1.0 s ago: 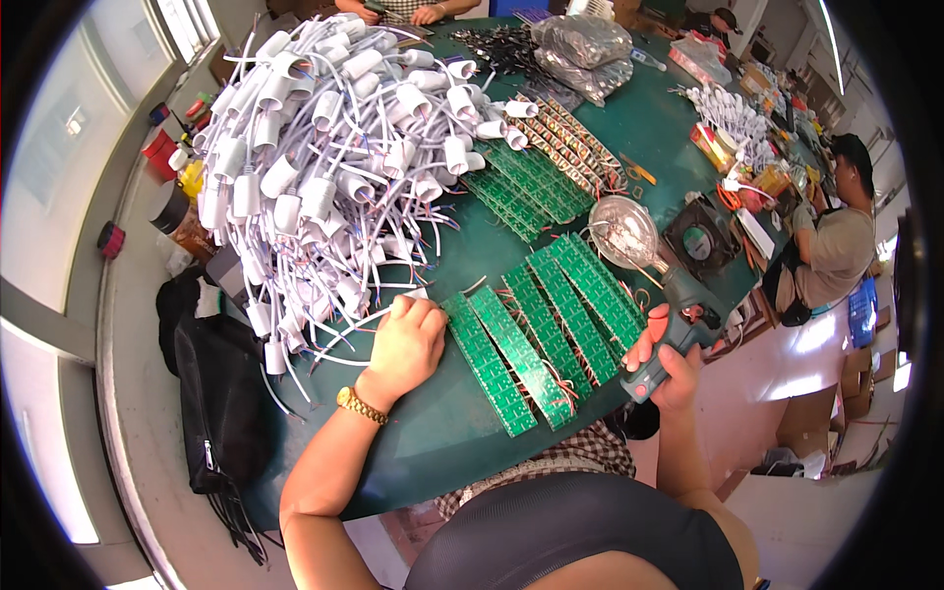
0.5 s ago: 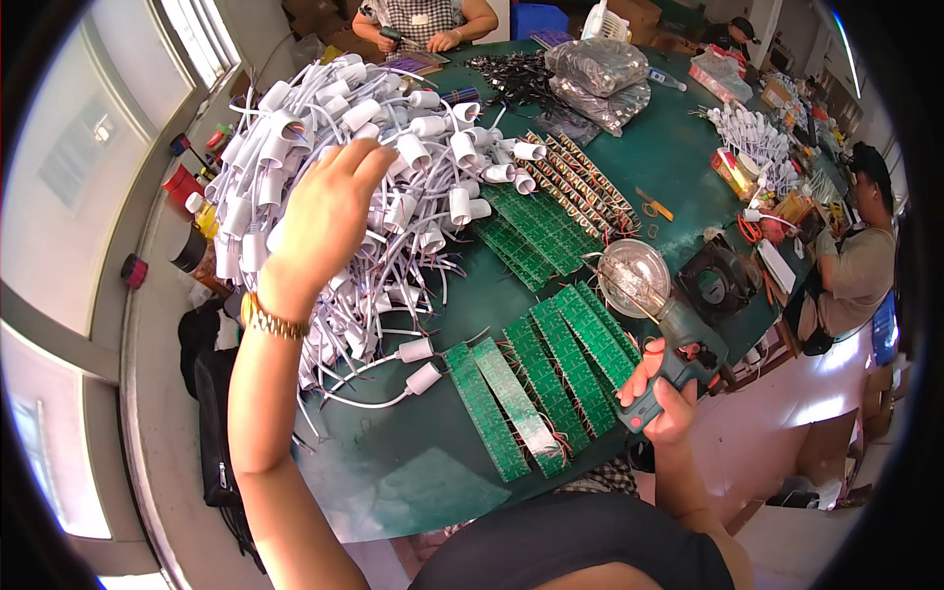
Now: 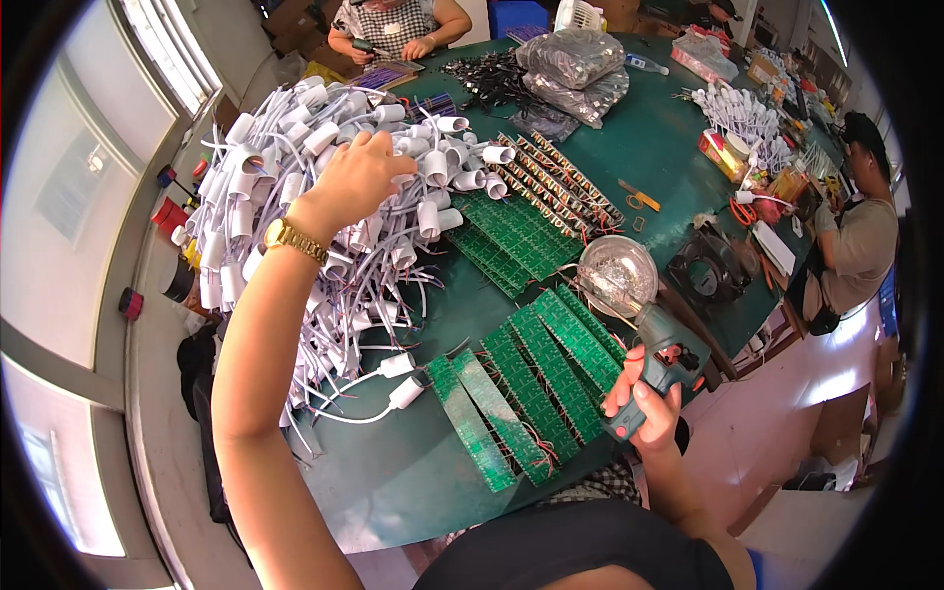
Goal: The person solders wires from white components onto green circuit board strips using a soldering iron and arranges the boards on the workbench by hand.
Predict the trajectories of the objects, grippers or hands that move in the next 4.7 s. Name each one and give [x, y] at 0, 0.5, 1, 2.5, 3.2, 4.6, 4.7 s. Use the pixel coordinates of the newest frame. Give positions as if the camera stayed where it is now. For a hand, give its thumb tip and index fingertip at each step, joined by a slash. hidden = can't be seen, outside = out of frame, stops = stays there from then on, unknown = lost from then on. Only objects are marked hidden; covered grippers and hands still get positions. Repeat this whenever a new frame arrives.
dark green soldering gun: [662, 355] [662, 361] [635, 363] [556, 446] [572, 436] [584, 446] [586, 447]
white lamp socket with wire: [401, 168] [224, 105] [420, 399] hidden hidden hidden hidden
left hand: [386, 188]/[410, 176] [192, 115]/[200, 90] [433, 418]/[435, 404] [429, 401]/[426, 399] stops
right hand: [639, 386]/[633, 354] [635, 395]/[632, 362] [618, 412]/[609, 373] [541, 493]/[537, 462] [550, 490]/[548, 471] [565, 505]/[554, 475] [566, 503]/[559, 477]

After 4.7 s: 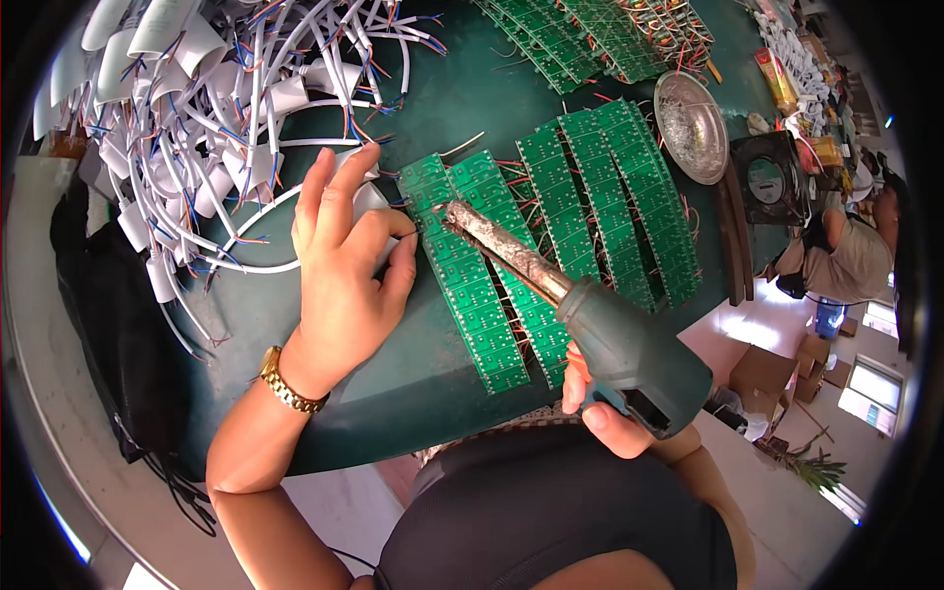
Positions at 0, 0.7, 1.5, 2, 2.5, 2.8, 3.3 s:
dark green soldering gun: [611, 335] [566, 347] [623, 333] [654, 307] [658, 298] [670, 314] [675, 318]
white lamp socket with wire: hidden hidden hidden [388, 254] [385, 203] [382, 272] [382, 272]
left hand: [389, 241]/[395, 233] [384, 238]/[391, 232] [386, 244]/[392, 230] [357, 291]/[356, 259] [332, 183]/[376, 135] [132, 33]/outside unknown
right hand: [572, 406]/[575, 374] [556, 414]/[547, 369] [589, 422]/[579, 351] [629, 394]/[611, 315] [628, 373]/[624, 310] [641, 388]/[636, 325] [646, 388]/[638, 323]

